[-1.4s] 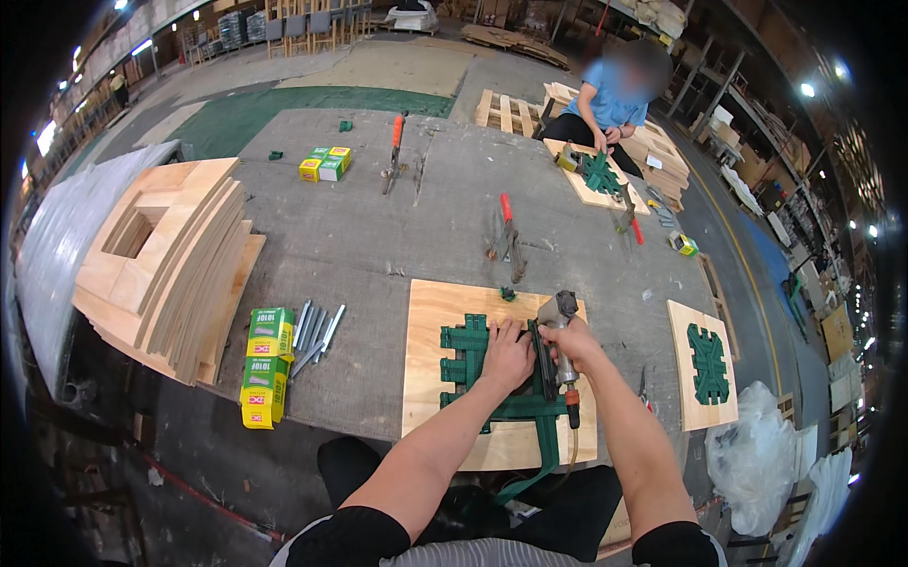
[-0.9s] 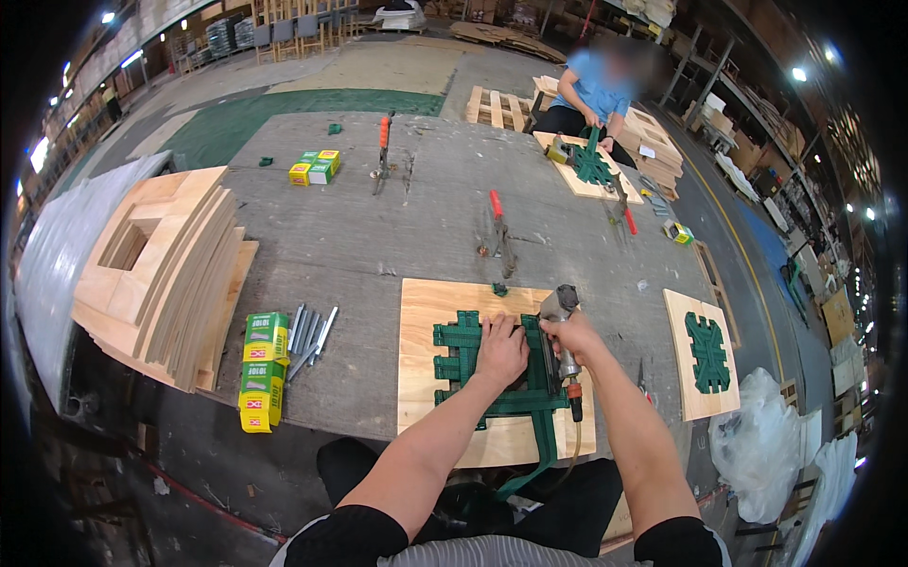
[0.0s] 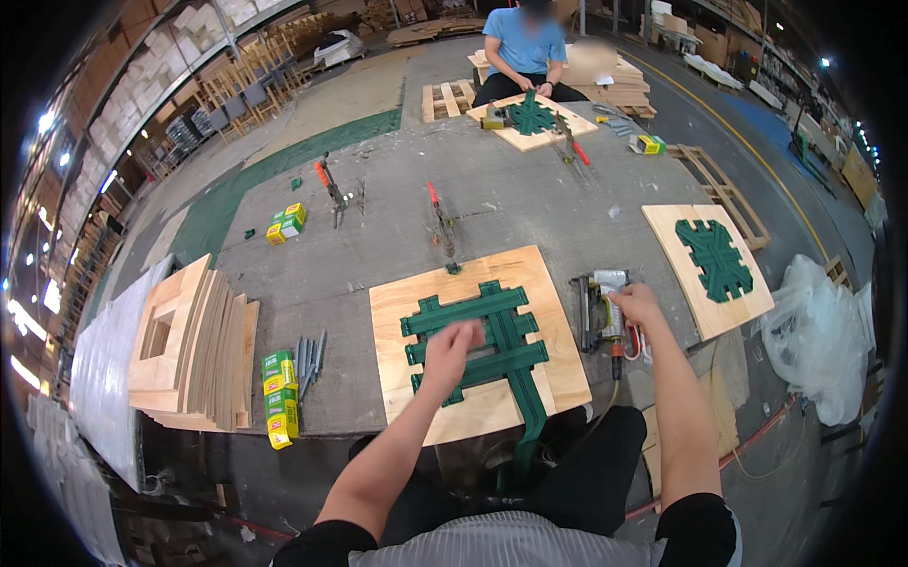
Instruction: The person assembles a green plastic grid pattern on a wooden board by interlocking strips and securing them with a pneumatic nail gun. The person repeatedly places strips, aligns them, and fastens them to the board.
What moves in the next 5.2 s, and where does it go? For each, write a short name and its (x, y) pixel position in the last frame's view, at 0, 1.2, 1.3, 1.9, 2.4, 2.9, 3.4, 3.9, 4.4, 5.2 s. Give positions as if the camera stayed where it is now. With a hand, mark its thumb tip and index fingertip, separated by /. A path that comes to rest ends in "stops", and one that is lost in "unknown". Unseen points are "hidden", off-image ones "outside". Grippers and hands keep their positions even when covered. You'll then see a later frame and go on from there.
long green webbing strap: (531, 408) (533, 407) (537, 413) (533, 416) (532, 424) (533, 428) (535, 428) (536, 428) (532, 410) (529, 399)
left hand: (469, 326)/(480, 327) (523, 453)/(520, 443) (518, 434)/(519, 399) (516, 422)/(536, 382) (512, 420)/(537, 390) (511, 422)/(539, 394) (514, 422)/(539, 395) (517, 422)/(542, 397) (527, 470)/(533, 446) (540, 417)/(540, 403)
right hand: (607, 295)/(617, 299) (524, 376)/(518, 392) (528, 375)/(521, 390) (531, 418)/(523, 432) (532, 427)/(524, 443) (533, 432)/(526, 449) (536, 433)/(530, 450) (537, 435)/(531, 452) (533, 424)/(529, 438) (598, 364)/(597, 368)

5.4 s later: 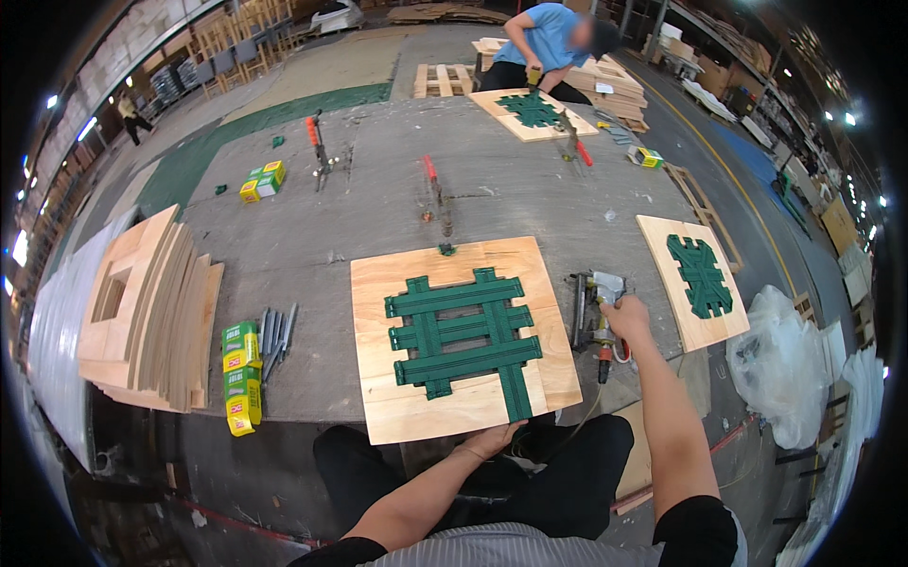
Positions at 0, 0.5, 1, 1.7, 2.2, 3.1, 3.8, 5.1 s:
pneumatic staple gun: (600, 310) (607, 332) (551, 401) (542, 406) (543, 408) (549, 399) (533, 407) (602, 328)
red-handled scissors: (624, 347) (624, 347) (624, 347) (624, 347) (624, 347) (624, 347) (624, 347) (633, 329)
long green webbing strap: (516, 397) (515, 394) (520, 396) (518, 394) (517, 393) (480, 412) (484, 415) (476, 409)
left hand: (527, 419)/(524, 401) (525, 415)/(519, 395) (528, 414)/(523, 395) (526, 413)/(521, 399) (525, 415)/(524, 402) (498, 337)/(505, 347) (501, 342)/(508, 351) (495, 334)/(502, 343)
right hand: (603, 307)/(617, 307) (598, 307)/(604, 305) (530, 397)/(537, 391) (520, 403)/(527, 397) (521, 401)/(528, 395) (528, 393)/(535, 387) (512, 404)/(517, 392) (623, 329)/(629, 322)

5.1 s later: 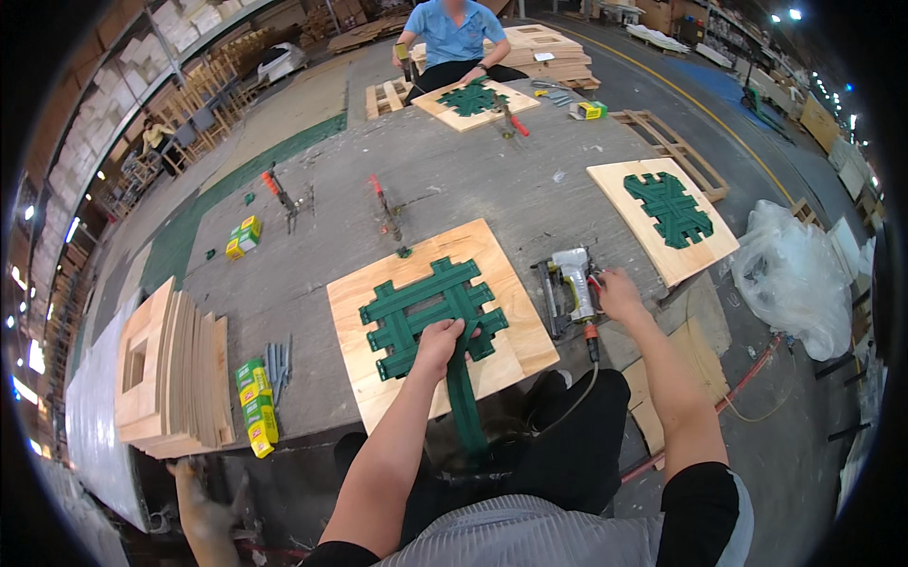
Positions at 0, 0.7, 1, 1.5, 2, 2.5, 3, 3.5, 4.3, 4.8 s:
red-handled scissors: (599, 281) (614, 283) (618, 287) (522, 343) (506, 350) (613, 270) (611, 281) stops
long green webbing strap: (461, 393) (458, 397) (458, 398) (459, 399) (462, 404) (415, 427) (385, 387) (397, 381) (451, 368) (424, 347)
left hand: (461, 319)/(472, 326) (454, 321)/(465, 329) (454, 322)/(463, 331) (455, 331)/(462, 342) (462, 338)/(469, 349) (399, 392)/(398, 384) (342, 323)/(338, 306) (357, 335)/(350, 322) (433, 324)/(424, 322) (420, 315)/(416, 314)
right hand: (593, 283)/(599, 275) (615, 298)/(628, 291) (609, 295)/(619, 283) (535, 353)/(533, 325) (514, 356)/(512, 332) (607, 283)/(622, 273) (518, 341)/(515, 316) (451, 451)/(443, 437) (481, 404)/(485, 385) (421, 328)/(416, 334)

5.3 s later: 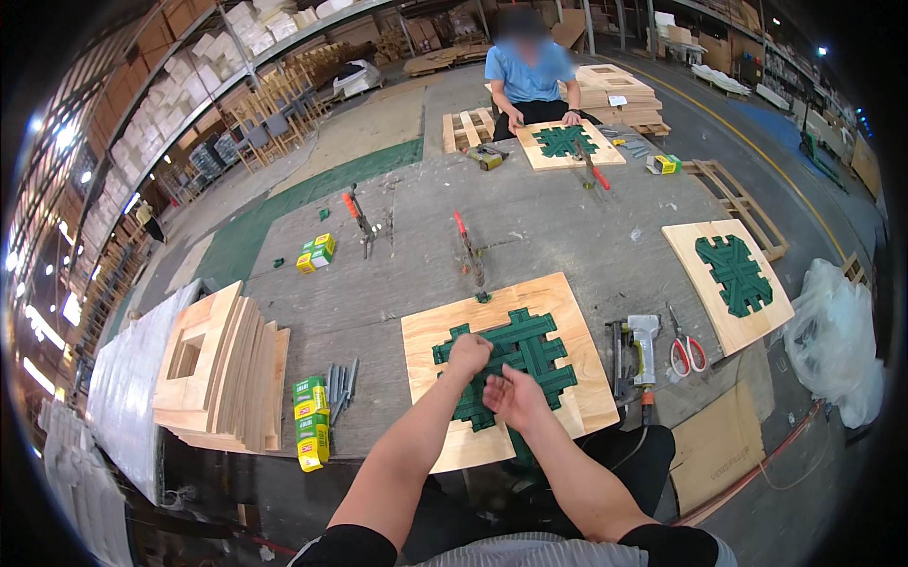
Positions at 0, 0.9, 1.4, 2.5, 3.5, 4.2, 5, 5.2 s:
pneumatic staple gun: (637, 350) (637, 350) (637, 350) (637, 350) (641, 349) (559, 332) (510, 332) (509, 333)
long green webbing strap: (511, 411) (524, 406) (521, 408) (529, 406) (525, 406) (528, 407) (533, 407) (535, 409)
left hand: (491, 342)/(487, 343) (491, 325)/(491, 330) (490, 339)/(492, 341) (505, 346)/(496, 323) stops
right hand: (505, 365)/(495, 367) (524, 352)/(523, 348) (504, 341)/(503, 332) (502, 316)/(507, 314) (642, 352)/(662, 343) (555, 306)/(564, 308) (500, 320)/(508, 313) (499, 322)/(508, 314)

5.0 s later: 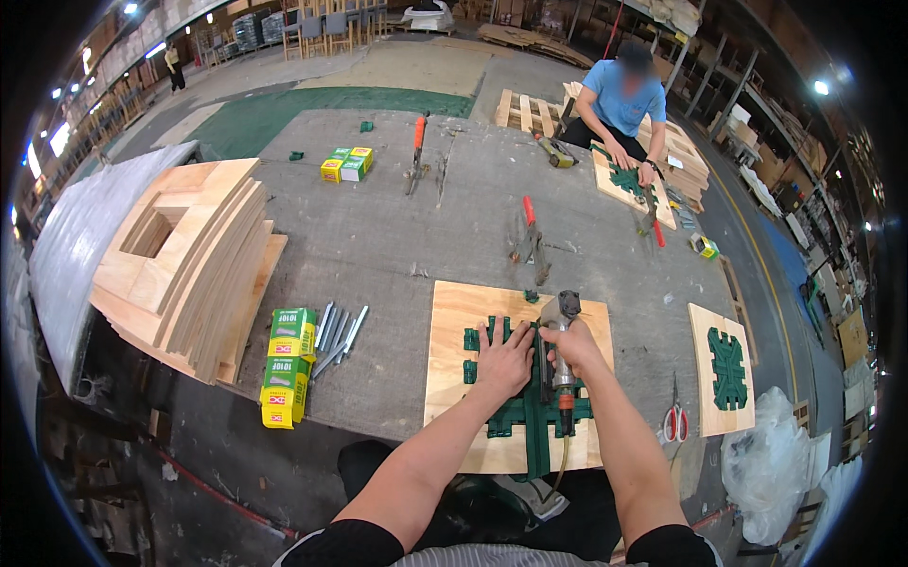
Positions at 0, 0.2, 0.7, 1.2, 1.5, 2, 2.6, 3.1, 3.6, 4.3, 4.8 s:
pneumatic staple gun: (560, 350) (560, 351) (559, 350) (558, 349) (555, 352) (552, 349) (558, 354) (562, 351) (633, 382) (646, 393) (646, 393)
long green webbing strap: (536, 425) (537, 427) (537, 427) (538, 426) (538, 428) (537, 428) (539, 430) (537, 428) (535, 424) (523, 440) (522, 447)
left hand: (532, 349)/(531, 325) (532, 350)/(531, 326) (532, 348)/(531, 325) (529, 350)/(528, 332) (527, 355)/(525, 336) (527, 353)/(523, 342) (528, 354)/(524, 343) (526, 351)/(523, 341) (510, 357)/(513, 354) (533, 473)/(535, 475) (505, 511)/(492, 508)
right hand: (541, 330)/(548, 325) (541, 331)/(548, 326) (541, 331)/(545, 329) (539, 328)/(545, 326) (537, 329)/(542, 330) (532, 327)/(538, 328) (537, 333)/(542, 330) (543, 331)/(548, 328) (645, 351)/(634, 358) (617, 406)/(613, 412) (523, 430)/(509, 441)

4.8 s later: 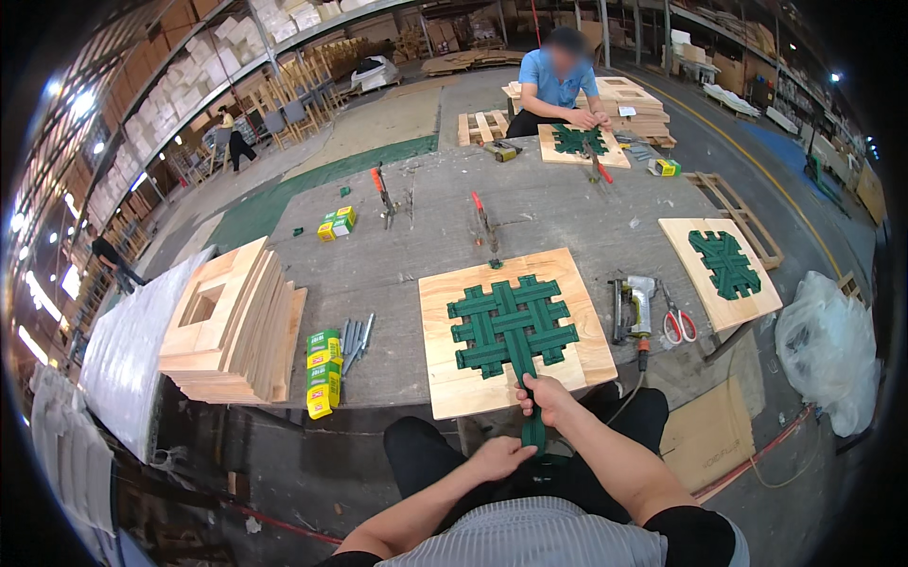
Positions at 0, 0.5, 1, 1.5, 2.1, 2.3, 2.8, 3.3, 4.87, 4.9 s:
pneumatic staple gun: (634, 310) (634, 310) (634, 310) (634, 310) (634, 310) (634, 310) (634, 310) (634, 310) (580, 378) (575, 382)
long green webbing strap: (528, 388) (531, 388) (532, 399) (534, 406) (534, 409) (535, 411) (531, 380) (528, 386) (545, 390) (545, 389)
left hand: (531, 453)/(522, 456) (518, 404)/(535, 360) (522, 409)/(538, 373) (520, 411)/(542, 380) (521, 410)/(542, 383) (522, 409)/(543, 385) (525, 432)/(548, 407) (539, 412)/(529, 426) (542, 406)/(540, 394) (542, 406)/(540, 394)
right hand: (523, 372)/(514, 385) (528, 394)/(522, 406) (532, 406)/(526, 420) (534, 415)/(528, 430) (534, 419)/(529, 432) (536, 422)/(531, 437) (537, 418)/(537, 431) (534, 420)/(529, 421) (573, 358)/(581, 359) (561, 371)/(568, 371)

